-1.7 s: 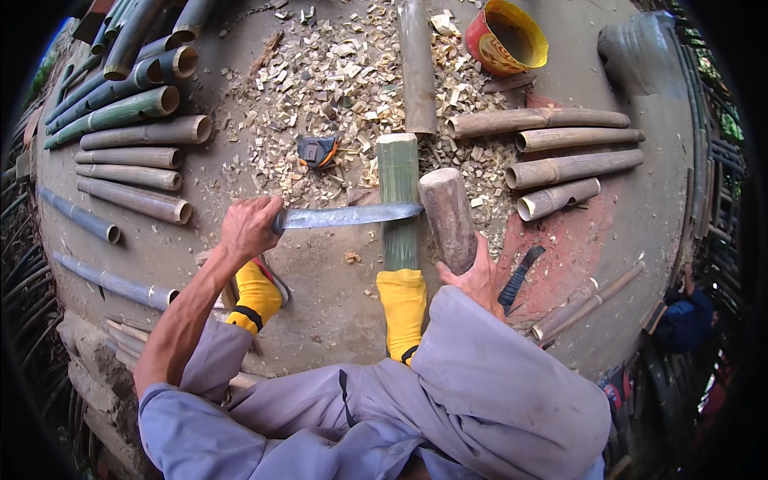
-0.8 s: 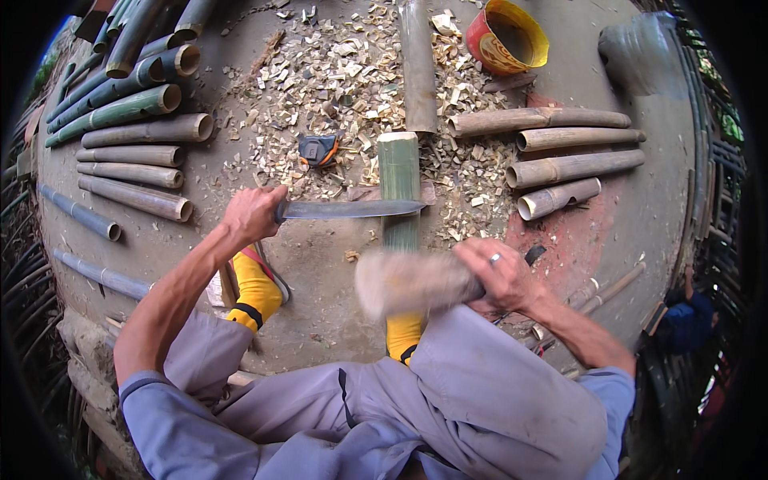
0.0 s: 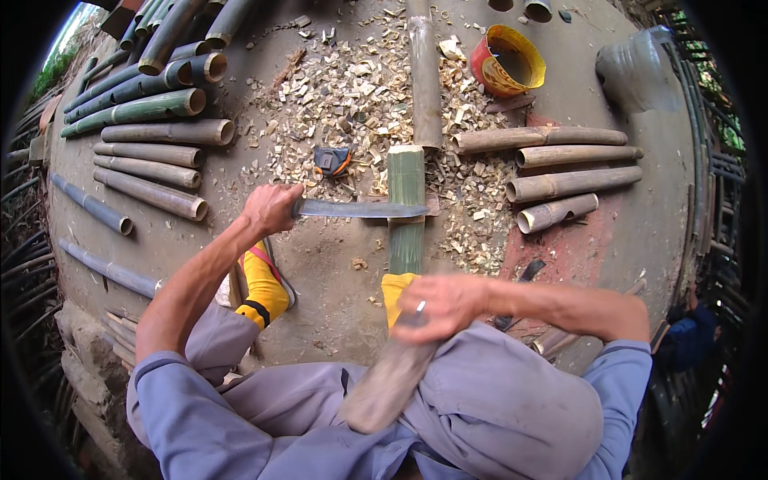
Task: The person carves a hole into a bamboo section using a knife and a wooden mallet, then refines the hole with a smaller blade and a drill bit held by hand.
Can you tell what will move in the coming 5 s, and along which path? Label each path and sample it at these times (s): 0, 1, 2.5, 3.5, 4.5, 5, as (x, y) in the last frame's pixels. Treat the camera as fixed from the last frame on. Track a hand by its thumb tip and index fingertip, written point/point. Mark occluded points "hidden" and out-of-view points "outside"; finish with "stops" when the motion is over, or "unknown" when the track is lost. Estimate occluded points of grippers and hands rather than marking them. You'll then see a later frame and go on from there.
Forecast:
long knife with dark handle: (348, 210) (347, 206) (340, 176) (343, 176) (336, 188) (334, 189)
wooden log mallet: (390, 378) (375, 327) (481, 243) (440, 117) (439, 193) (475, 250)
left hand: (288, 212)/(289, 199) (289, 210)/(292, 196) (283, 185)/(278, 175) (285, 182)/(286, 175) (287, 199)/(286, 190) (288, 199)/(291, 187)
right hand: (424, 298)/(398, 288) (432, 288)/(409, 264) (479, 292)/(513, 237) (446, 166)/(471, 68) (441, 250)/(472, 186) (458, 283)/(495, 261)

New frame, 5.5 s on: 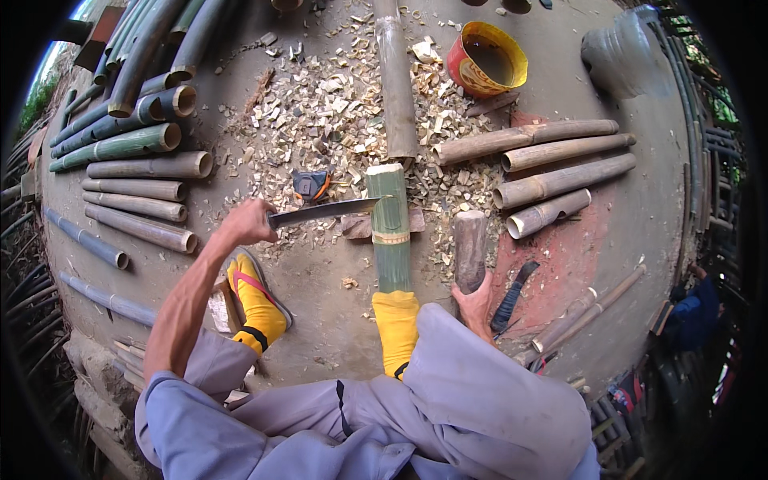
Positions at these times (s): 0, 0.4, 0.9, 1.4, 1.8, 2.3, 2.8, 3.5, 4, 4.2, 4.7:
long knife with dark handle: (314, 212) (311, 199) (332, 251) (332, 238) (334, 231) (328, 227) (332, 224) (335, 223) (279, 136) (326, 202) (326, 200)
wooden log mallet: (470, 254) (472, 255) (471, 260) (460, 263) (413, 323) (388, 260) (382, 394) (393, 322) (490, 220) (486, 220) (452, 166)
left hand: (271, 240)/(272, 221) (258, 217)/(260, 202) (279, 254)/(275, 242) (279, 245)/(273, 234) (272, 238)/(272, 224) (273, 233)/(272, 221) (274, 226)/(273, 217) (276, 222)/(275, 214) (273, 201)/(267, 192) (278, 228)/(275, 213) (274, 218)/(272, 205)
right hand: (454, 285)/(484, 265) (457, 287)/(487, 264) (455, 295)/(482, 272) (448, 300)/(476, 272) (440, 303)/(442, 269) (435, 289)/(416, 250) (417, 308)/(398, 308) (427, 275)/(414, 252) (479, 255)/(502, 219) (478, 256)/(508, 204) (441, 232)/(489, 151)

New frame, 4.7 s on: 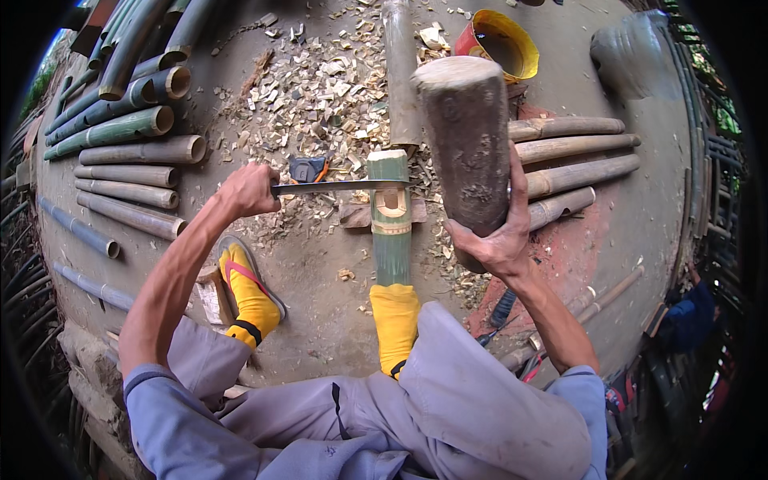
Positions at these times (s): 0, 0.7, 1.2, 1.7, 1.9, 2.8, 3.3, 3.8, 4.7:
long knife with dark handle: (329, 186) (323, 193) (348, 272) (270, 212) (334, 208) (309, 128) (580, 256) (566, 256) (559, 267)
wooden log mallet: (468, 156) (397, 184) (492, 210) (463, 231) (468, 233) (456, 248) (464, 266) stops
left hand: (273, 203)/(271, 189) (273, 209)/(270, 196) (286, 239)/(287, 234) (277, 219)/(272, 207) (271, 220)/(269, 209) (350, 197)/(340, 197) (391, 198)/(368, 182) (364, 200)/(346, 166) (377, 188)/(372, 141)
right hand: (451, 225)/(507, 143) (423, 226)/(417, 151) (478, 243)/(515, 190) (456, 271)/(490, 215) (457, 272)/(492, 217) (444, 289)/(483, 248) (542, 277)/(556, 281) (535, 271)/(551, 265) (422, 353)/(430, 340)

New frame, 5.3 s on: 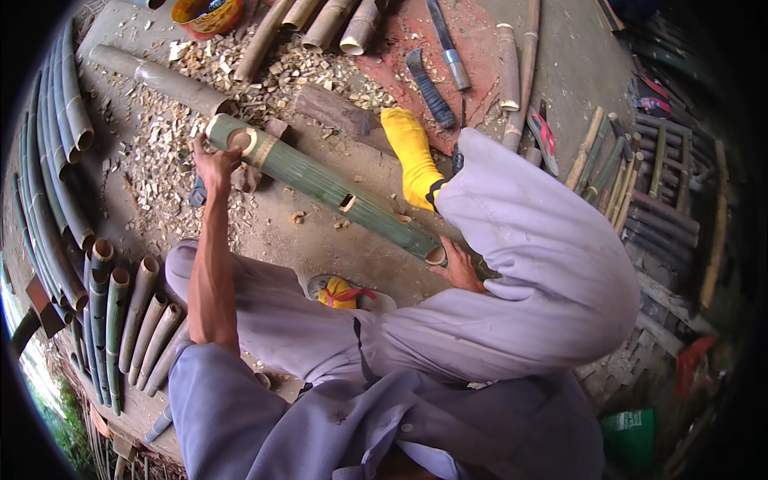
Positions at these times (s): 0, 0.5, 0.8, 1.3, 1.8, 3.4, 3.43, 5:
long knife with dark handle: (445, 40) (445, 40) (445, 40) (445, 40) (445, 40) (445, 40) (445, 40) outside
green bamboo section: (322, 184) (311, 185) (312, 181) (313, 180) (314, 183) (263, 168) (266, 167) (206, 157)
left hand: (233, 150)/(204, 138) (232, 152)/(202, 140) (240, 155)/(206, 140) (235, 148)/(206, 133) (290, 182)/(286, 162) (279, 167)/(248, 150) (279, 166)/(248, 151) (266, 132)/(258, 127)
right hand: (430, 268)/(440, 233) (432, 271)/(439, 234) (438, 267)/(445, 235) (503, 226)/(520, 204) (487, 231)/(503, 214) (435, 236)/(441, 218) (435, 235)/(441, 217) outside

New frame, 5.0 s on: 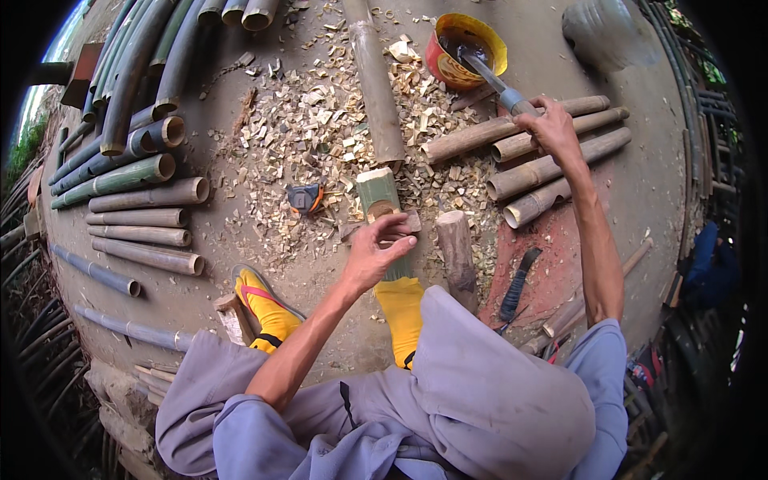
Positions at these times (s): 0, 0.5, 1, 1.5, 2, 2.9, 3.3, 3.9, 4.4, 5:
long knife with dark handle: (494, 82) (354, 148) (331, 256) (328, 254) (326, 246) (328, 250) stops
wooden log mallet: (457, 260) (458, 252) (437, 245) (433, 241) (412, 277) (406, 268) (440, 244) stops
left hand: (415, 241)/(407, 217) (365, 207)/(345, 191) (278, 268)/(275, 256) (276, 267)/(272, 255) (271, 258)/(269, 247) (272, 263)/(269, 250) (272, 267)/(269, 254) stops
right hand: (519, 123)/(530, 111) (453, 283)/(479, 260) (434, 288)/(461, 245) (434, 285)/(458, 241) (439, 294)/(439, 249) (438, 288)/(433, 249) (448, 286)/(463, 237) stops

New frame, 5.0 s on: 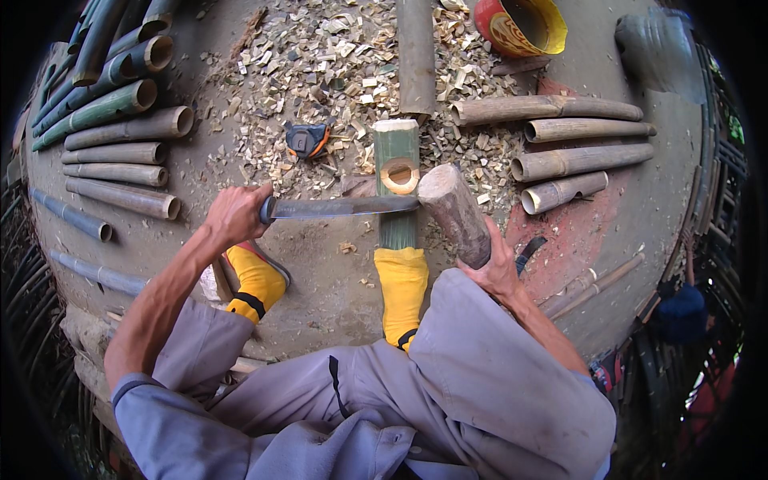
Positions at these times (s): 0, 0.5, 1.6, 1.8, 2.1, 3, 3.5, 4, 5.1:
long knife with dark handle: (329, 208) (330, 201) (333, 186) (312, 113) (328, 164) (323, 163) (320, 163) (318, 165) (321, 191)
wooden log mallet: (456, 217) (395, 304) (403, 218) (477, 186) (499, 184) (476, 173) (426, 165) (421, 135) (428, 263)
left hand: (262, 218)/(259, 203) (259, 208)/(261, 192) (268, 199)/(265, 184) (265, 195)/(256, 175) (265, 188)/(260, 175) (257, 182)/(252, 170) (254, 179)/(251, 171) (253, 182)/(250, 172) (254, 199)/(257, 183)
right hand: (461, 262)/(484, 216) (444, 264)/(425, 247) (449, 249)/(436, 192) (466, 243)/(503, 184) (481, 226)/(527, 168) (467, 224)/(507, 153) (445, 223)/(466, 148) (445, 203)/(462, 111) (455, 259)/(463, 255)

